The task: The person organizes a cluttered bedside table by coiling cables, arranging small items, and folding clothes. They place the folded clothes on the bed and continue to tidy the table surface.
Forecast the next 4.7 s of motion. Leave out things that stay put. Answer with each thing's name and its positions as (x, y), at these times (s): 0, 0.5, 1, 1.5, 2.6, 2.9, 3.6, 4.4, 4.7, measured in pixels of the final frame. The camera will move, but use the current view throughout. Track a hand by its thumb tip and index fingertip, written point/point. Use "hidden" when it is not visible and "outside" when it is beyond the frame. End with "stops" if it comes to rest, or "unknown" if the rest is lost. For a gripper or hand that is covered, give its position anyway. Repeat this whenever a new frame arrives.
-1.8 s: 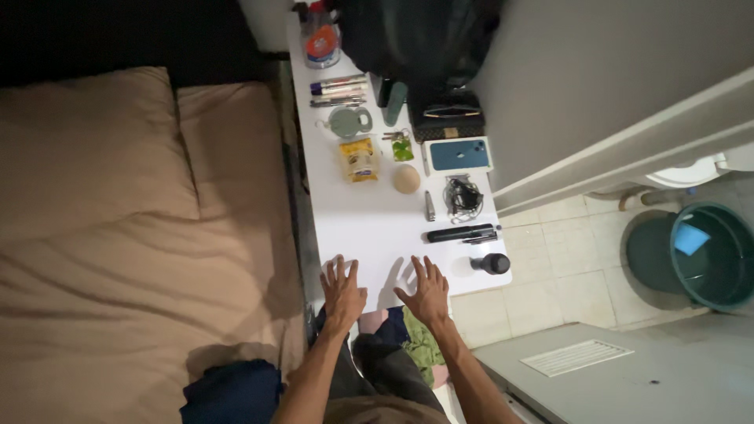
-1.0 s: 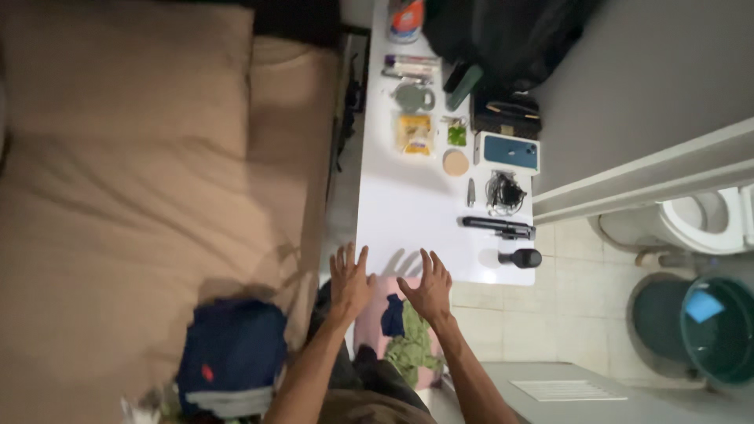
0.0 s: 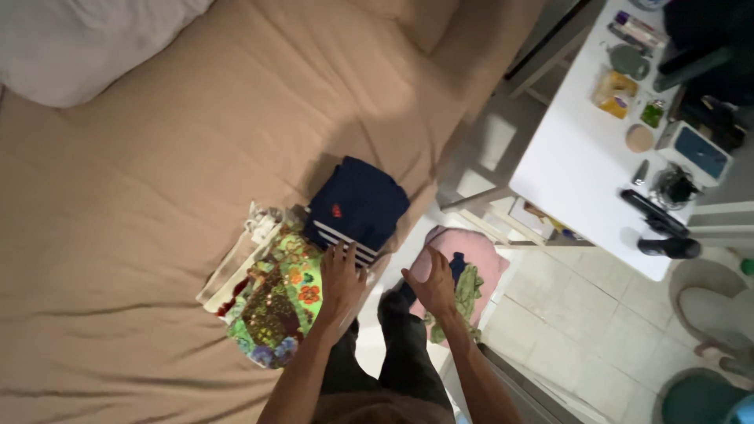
navy garment with white stripes: (357, 212) (357, 212) (387, 207) (382, 211) (539, 249) (575, 237) (579, 202) (578, 201) (585, 201)
left hand: (364, 269)/(352, 242) (355, 219)/(337, 192) (368, 209)/(348, 183) (360, 207)/(347, 191) (511, 227)/(512, 202) (553, 217)/(546, 186) (559, 200)/(552, 164) (542, 205)/(549, 173) (547, 206)/(548, 173)
right hand: (405, 274)/(430, 246) (404, 235)/(416, 227) (398, 227)/(415, 223) (396, 223)/(412, 214) (565, 270)/(588, 258) (598, 255)/(622, 243) (585, 227)/(619, 220) (578, 242)/(603, 226) (578, 240)/(611, 234)

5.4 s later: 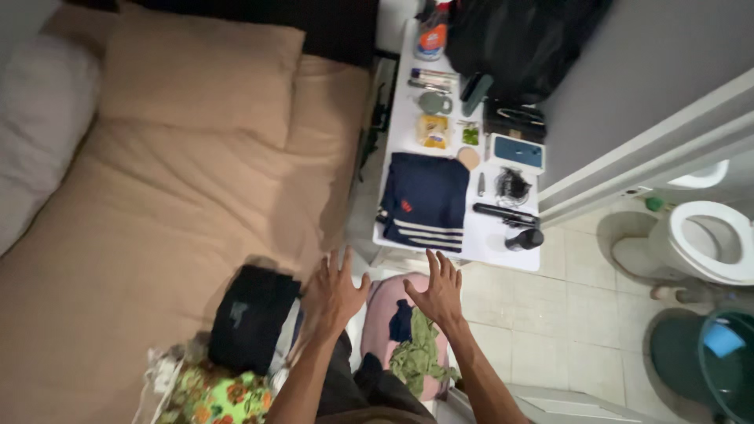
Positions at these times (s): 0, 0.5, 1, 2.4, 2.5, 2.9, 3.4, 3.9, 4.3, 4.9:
black printed T-shirt: (253, 318) (253, 318) (297, 300) (334, 291) (344, 283) (403, 253) (431, 213) (428, 203) (429, 195) (406, 177)
left hand: (364, 279)/(347, 250) (281, 335)/(255, 309) (254, 309)/(230, 291) (291, 292)/(286, 272) (306, 283)/(303, 258) (378, 247)/(372, 224) (416, 209)/(399, 189) (409, 213)/(400, 184) (409, 214)/(399, 189) (328, 258)/(314, 234)
right hand: (406, 285)/(430, 251) (328, 321)/(342, 282) (290, 304)/(305, 287) (339, 304)/(361, 283) (351, 295)/(375, 273) (419, 255)/(442, 235) (454, 216)/(472, 198) (443, 223)/(458, 200) (438, 219)/(457, 200) (369, 259)/(386, 230)

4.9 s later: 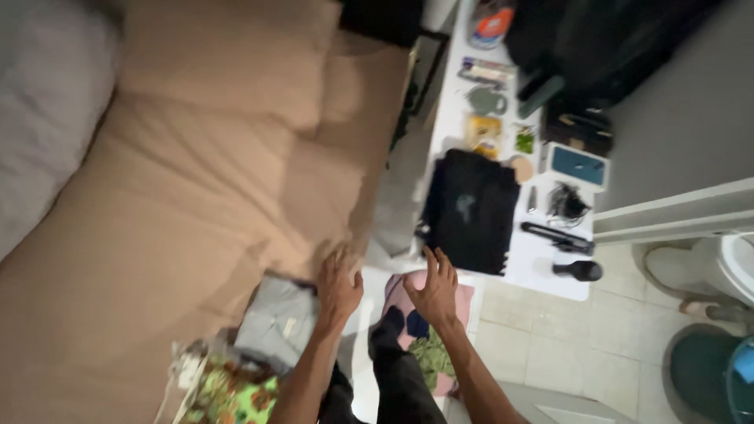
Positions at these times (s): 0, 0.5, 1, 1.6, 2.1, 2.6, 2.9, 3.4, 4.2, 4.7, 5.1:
gray polo shirt: (278, 322) (278, 322) (297, 293) (299, 308) (316, 319) (357, 317) (420, 298) (480, 248) (480, 211) stops
left hand: (359, 272)/(346, 244) (271, 337)/(248, 311) (263, 300)/(233, 284) (277, 306)/(270, 297) (286, 325)/(284, 301) (328, 323)/(328, 292) (397, 300)/(389, 272) (459, 241)/(433, 211) (457, 233)/(464, 203) (432, 240)/(426, 207) (356, 281)/(343, 249)
right hand: (406, 278)/(428, 247) (319, 334)/(334, 298) (308, 308)/(327, 288) (314, 322)/(329, 308) (339, 325)/(333, 320) (379, 342)/(389, 313) (447, 326)/(457, 298) (508, 267)/(515, 247) (476, 245)/(504, 219) (464, 254)/(490, 225) (402, 293)/(423, 260)

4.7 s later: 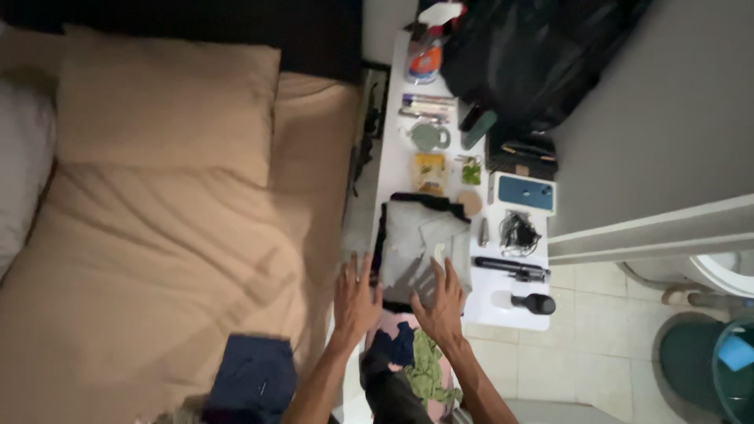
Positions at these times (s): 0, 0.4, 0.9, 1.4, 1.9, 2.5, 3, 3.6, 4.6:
plain navy shirt: (253, 379) (253, 379) (253, 379) (276, 367) (272, 378) (267, 390) (332, 375) (445, 301) (454, 260)
left hand: (379, 285)/(366, 252) (301, 343)/(282, 311) (225, 414)/(195, 391) (240, 383)/(213, 362) (240, 385)/(226, 369) (229, 397)/(221, 370) (295, 381)/(285, 344) (425, 294)/(395, 262) (442, 256)/(430, 227)
right hand: (415, 295)/(435, 261) (353, 349)/(370, 309) (290, 404)/(309, 367) (285, 382)/(307, 360) (280, 388)/(309, 370) (285, 398)/(301, 372) (366, 380)/(387, 353) (482, 304)/(499, 286) (445, 258)/(461, 230)

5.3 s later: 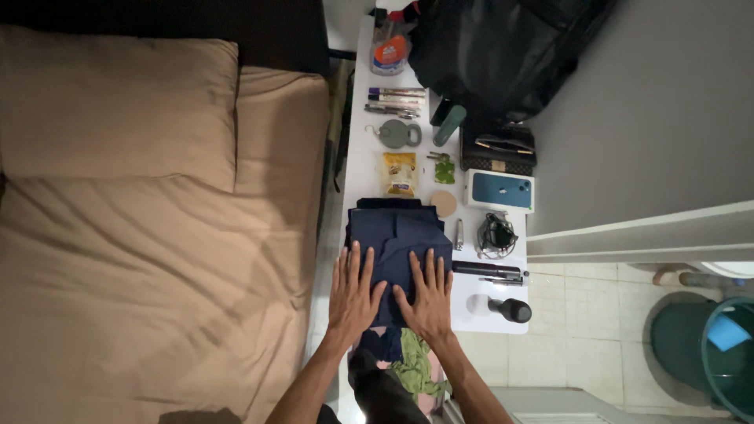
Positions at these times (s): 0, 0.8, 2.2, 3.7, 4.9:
left hand: (385, 282)/(368, 248) (385, 260)/(368, 230) outside outside outside
right hand: (396, 287)/(414, 253) (391, 259)/(408, 228) outside outside outside

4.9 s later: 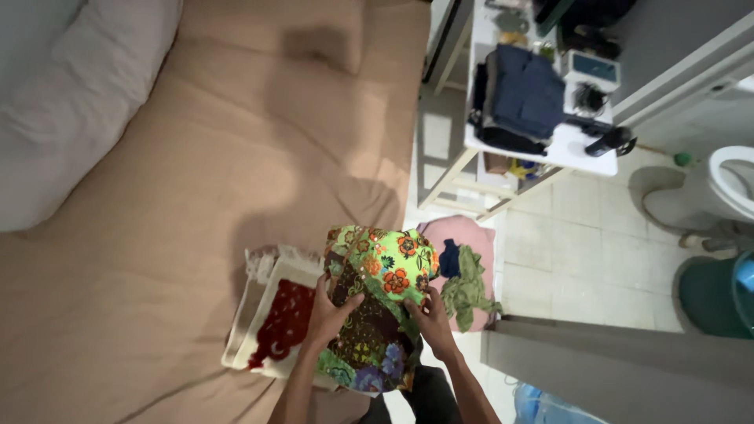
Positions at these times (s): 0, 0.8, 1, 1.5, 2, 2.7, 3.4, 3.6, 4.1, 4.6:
green and brown floral cloth: (373, 306) (421, 201) (416, 162) (405, 99) (407, 70) (402, 54) (396, 60) stops
left hand: (362, 296)/(326, 271) (412, 186)/(379, 168) (407, 140)/(377, 126) (396, 68)/(372, 62) (397, 43)/(379, 28) (389, 55)/(372, 38) (385, 97)/(368, 71) (390, 128)/(373, 102) (395, 186)/(379, 157) (376, 276)/(353, 248)
right hand: (407, 300)/(415, 289) (460, 184)/(460, 178) (450, 145)/(452, 138) (430, 77)/(436, 75) (426, 57)/(429, 56) (410, 58)/(419, 37) (408, 102)/(426, 70) (414, 133)/(428, 100) (423, 193)/(438, 155) (411, 279)/(424, 238)

